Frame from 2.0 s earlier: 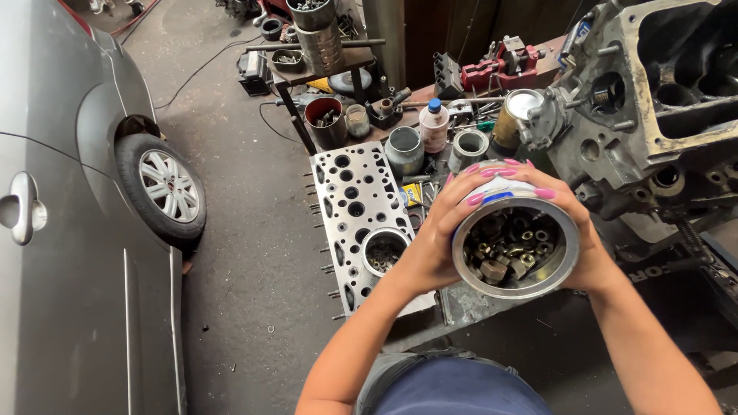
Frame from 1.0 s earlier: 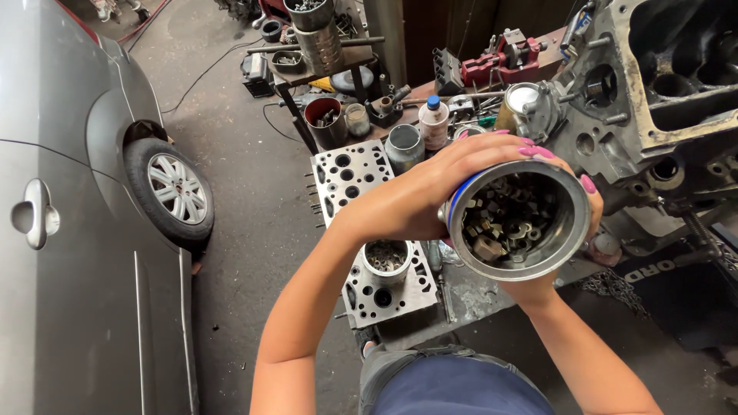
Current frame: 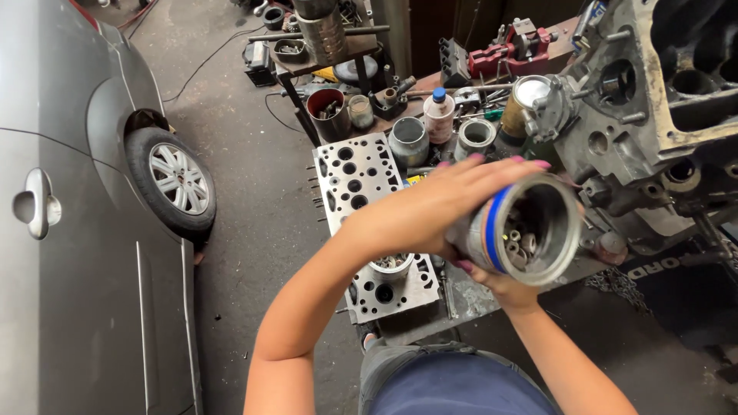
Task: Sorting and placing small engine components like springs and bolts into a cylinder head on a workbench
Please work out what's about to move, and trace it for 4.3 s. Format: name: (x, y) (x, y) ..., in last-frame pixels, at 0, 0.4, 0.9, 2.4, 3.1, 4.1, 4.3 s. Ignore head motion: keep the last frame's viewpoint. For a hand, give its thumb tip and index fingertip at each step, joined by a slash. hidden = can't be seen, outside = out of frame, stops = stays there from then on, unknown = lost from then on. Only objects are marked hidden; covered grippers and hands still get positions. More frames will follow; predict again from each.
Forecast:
metal can of nuts with blue stripe: (521, 231) (461, 285) (479, 283) (493, 240) (492, 250) (484, 271) (484, 269)
left hand: (446, 264)/(535, 164) (404, 320)/(476, 232) (491, 339)/(496, 284) (438, 272)/(433, 232) (494, 297)/(478, 244) (482, 305)/(458, 254) (476, 282)/(456, 258)
right hand: (470, 264)/(514, 201) (489, 331)/(460, 222) (514, 284)/(444, 225) (487, 271)/(480, 172) (479, 290)/(504, 202) (479, 294)/(494, 244) (515, 272)/(501, 244)

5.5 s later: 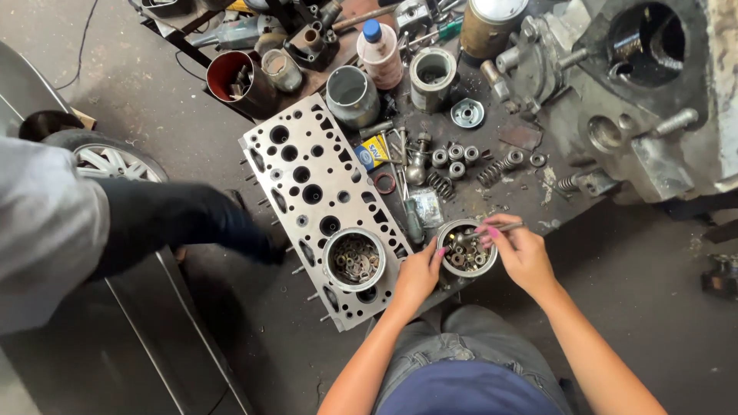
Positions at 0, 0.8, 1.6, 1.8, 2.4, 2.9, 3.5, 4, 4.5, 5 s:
thin steel rod with round tip: (494, 231) (560, 241) (560, 216) (556, 221) (584, 240) (547, 247) (533, 237) (483, 230) (544, 240) (530, 242)
left hand: (445, 251)/(439, 240) (443, 221)/(441, 228) (507, 195)/(499, 188) (513, 192)/(506, 187) (478, 199)/(482, 194) (459, 222)/(464, 213) (511, 286)/(466, 261) (477, 285)/(446, 251) (485, 270)/(447, 243) (489, 277)/(472, 259)
right hand: (491, 231)/(487, 221) (588, 233)/(580, 227) (574, 213)/(576, 206) (563, 219)/(563, 213) (602, 237)/(598, 236) (556, 240)/(553, 233) (538, 232)/(533, 226) (482, 228)/(480, 226) (556, 233)/(552, 228) (544, 233)/(540, 228)

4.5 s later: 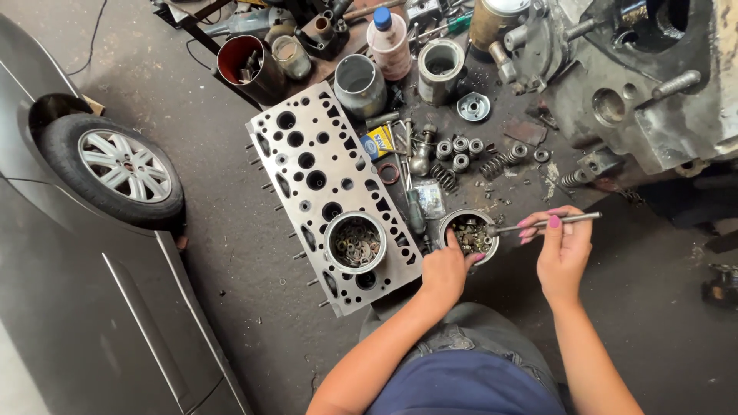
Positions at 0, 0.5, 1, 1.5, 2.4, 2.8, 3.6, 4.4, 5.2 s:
thin steel rod with round tip: (544, 224) (530, 225) (552, 224) (480, 226) (529, 232) (534, 231) (530, 230) (546, 269) (607, 258)
left hand: (484, 259)/(447, 232) (488, 264)/(472, 248) (479, 249)/(472, 243) (470, 267)/(476, 244) (491, 248)/(484, 221) (469, 232)/(480, 229) (493, 247)/(474, 223) (488, 237)/(492, 244) (492, 179)/(489, 179)
right hand: (556, 217)/(553, 213) (544, 217)/(540, 213) (575, 217)/(570, 213) (476, 225)/(480, 219) (553, 222)/(548, 225) (559, 219)/(553, 225) (556, 220)/(551, 227) (575, 271)/(568, 278) (637, 258)/(626, 269)

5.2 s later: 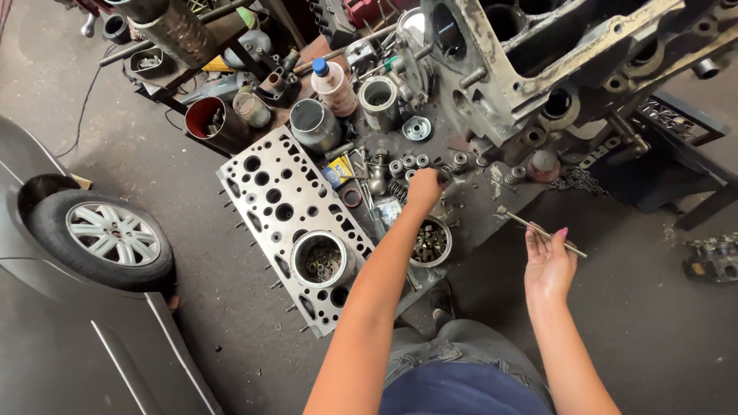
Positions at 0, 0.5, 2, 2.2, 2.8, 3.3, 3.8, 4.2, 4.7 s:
thin steel rod with round tip: (542, 233) (538, 220) (494, 244) (493, 249) (488, 252) (476, 231) (488, 226) (496, 227) (474, 224)
left hand: (442, 185)/(439, 185) (428, 182)/(432, 174) (467, 267)/(458, 260) (468, 270)/(460, 267) (440, 267)/(444, 271) (424, 266)/(421, 272) (443, 251)/(413, 252) (465, 256)/(429, 237) (457, 272)/(424, 248)
right hand: (565, 228)/(559, 240) (562, 211)/(553, 221) (510, 223)/(500, 233) (509, 228)/(500, 239) (510, 236)/(498, 244) (490, 224)/(485, 223) (496, 217)/(492, 215) (505, 220)/(503, 221) (479, 216)/(477, 217)

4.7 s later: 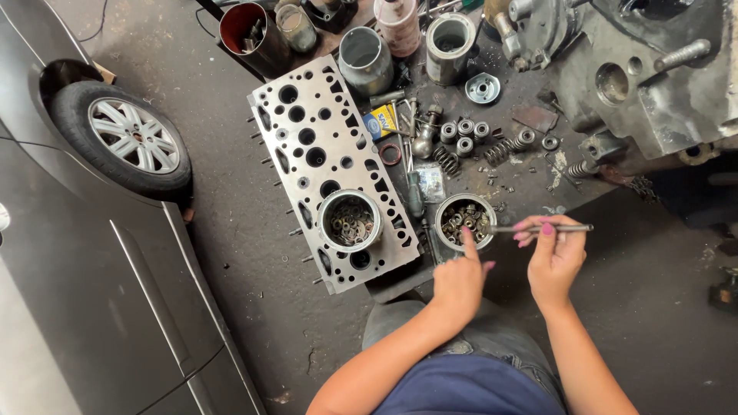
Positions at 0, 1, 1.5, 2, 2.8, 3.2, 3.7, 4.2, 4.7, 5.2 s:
thin steel rod with round tip: (537, 228) (534, 210) (540, 209) (532, 213) (536, 206) (489, 214) (533, 212) (542, 222) (544, 215) (488, 217)
left hand: (493, 267)/(462, 233) (461, 274)/(445, 249) (484, 216)/(484, 205) (469, 220)/(472, 204) (444, 193)/(440, 190) (439, 204)/(434, 201) (450, 210)/(445, 205) (484, 238)/(477, 212) (466, 205)/(466, 194) (467, 190)/(469, 177)
right hand: (547, 221)/(542, 221) (561, 201)/(548, 201) (568, 202)/(558, 200) (557, 207)/(551, 204) (554, 201)/(552, 197) (491, 209)/(489, 209) (560, 203)/(549, 203) (571, 214)/(559, 215) (574, 209)/(560, 208) (485, 213)/(485, 214)

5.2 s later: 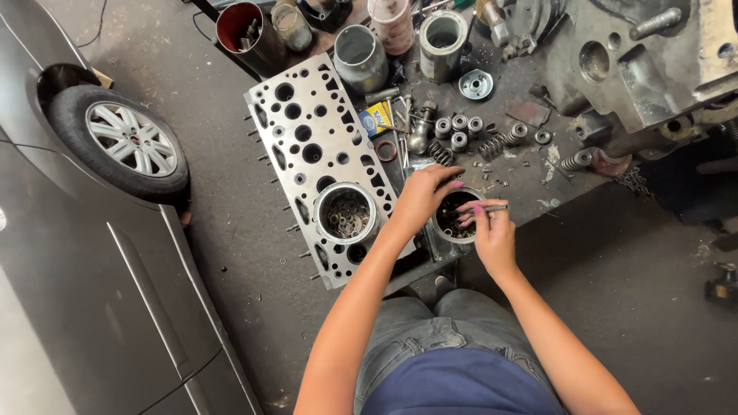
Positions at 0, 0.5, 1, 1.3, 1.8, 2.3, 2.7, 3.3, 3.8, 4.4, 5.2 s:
thin steel rod with round tip: (482, 209) (525, 209) (523, 214) (519, 214) (544, 212) (531, 202) (529, 193) (556, 209) (571, 222) (531, 205) (572, 201)
left hand: (461, 182)/(463, 170) (462, 200)/(466, 189) (462, 223)/(470, 206) (476, 215)/(476, 208) (439, 196)/(440, 191) (470, 206)/(473, 205) (468, 184)/(473, 184) (430, 181)/(434, 181) (452, 223)/(454, 211) (436, 281)/(439, 269) (452, 285)/(454, 270)
right hand: (479, 204)/(479, 206) (551, 200)/(539, 200) (548, 205)/(535, 210) (541, 207)/(529, 211) (571, 204)/(556, 204) (556, 194)/(545, 194) (555, 187)/(545, 186) (582, 209)/(566, 213) (601, 217)/(588, 221) (525, 203)/(529, 201) (554, 198)/(556, 195)

